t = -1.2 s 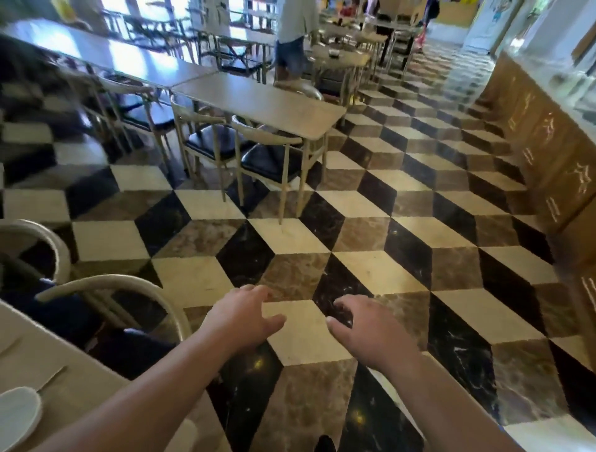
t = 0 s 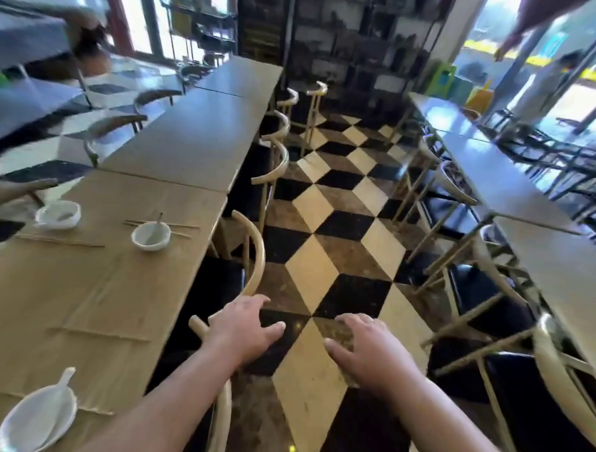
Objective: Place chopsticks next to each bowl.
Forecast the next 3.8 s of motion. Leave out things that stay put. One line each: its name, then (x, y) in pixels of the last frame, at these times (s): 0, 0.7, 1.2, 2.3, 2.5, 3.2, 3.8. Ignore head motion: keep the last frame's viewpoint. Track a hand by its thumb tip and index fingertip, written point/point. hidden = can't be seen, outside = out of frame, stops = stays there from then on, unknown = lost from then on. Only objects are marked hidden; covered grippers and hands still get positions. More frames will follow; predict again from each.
wooden chopstick: (58, 404) (58, 404) (58, 404) (63, 391) stops
wooden chopstick: (102, 334) (102, 334) (102, 334) (62, 387) (61, 389) stops
left hand: (285, 320)/(267, 293) (156, 333)/(113, 340) (91, 398)/(78, 413) (98, 403)/(103, 403) stops
right hand: (323, 336)/(335, 310) (197, 293)/(185, 276) (128, 331)/(120, 322) (106, 386)/(98, 387) (105, 392)/(96, 394) (101, 388)/(98, 393) (97, 389)/(97, 393)

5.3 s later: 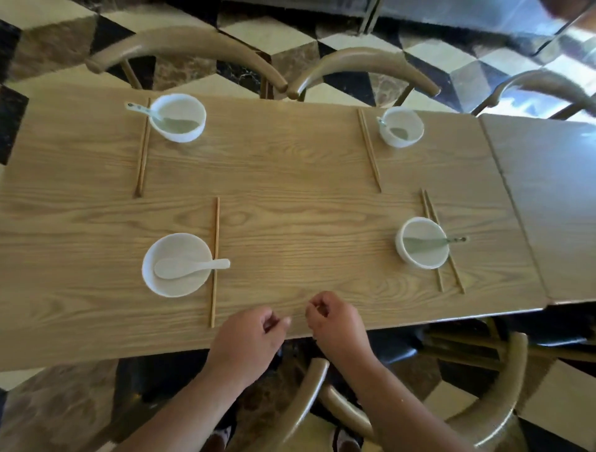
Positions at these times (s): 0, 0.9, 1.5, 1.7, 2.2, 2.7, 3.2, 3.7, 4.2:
wooden chopstick: (432, 240) (445, 242) (444, 238) (446, 238) (453, 242) (446, 243) (446, 243) (450, 243) (458, 244)
wooden chopstick: (445, 241) (458, 242) (458, 241) (458, 241) (458, 240) (445, 243) (446, 243) (449, 243) (462, 244)
left hand: (289, 315)/(273, 342) (449, 279)/(445, 280) (445, 278)/(444, 281) (447, 278)/(447, 283) (456, 282)/(454, 286) (451, 280)/(449, 283) (449, 280)/(447, 284) (456, 283)/(451, 285) (413, 250)/(394, 237)
right hand: (309, 305)/(309, 312) (471, 274)/(468, 271) (468, 276)/(465, 273) (470, 277)/(464, 274) (467, 278)/(461, 274) (457, 280)/(456, 279) (456, 281)/(457, 281) (459, 282)/(457, 281) (450, 235)/(445, 231)

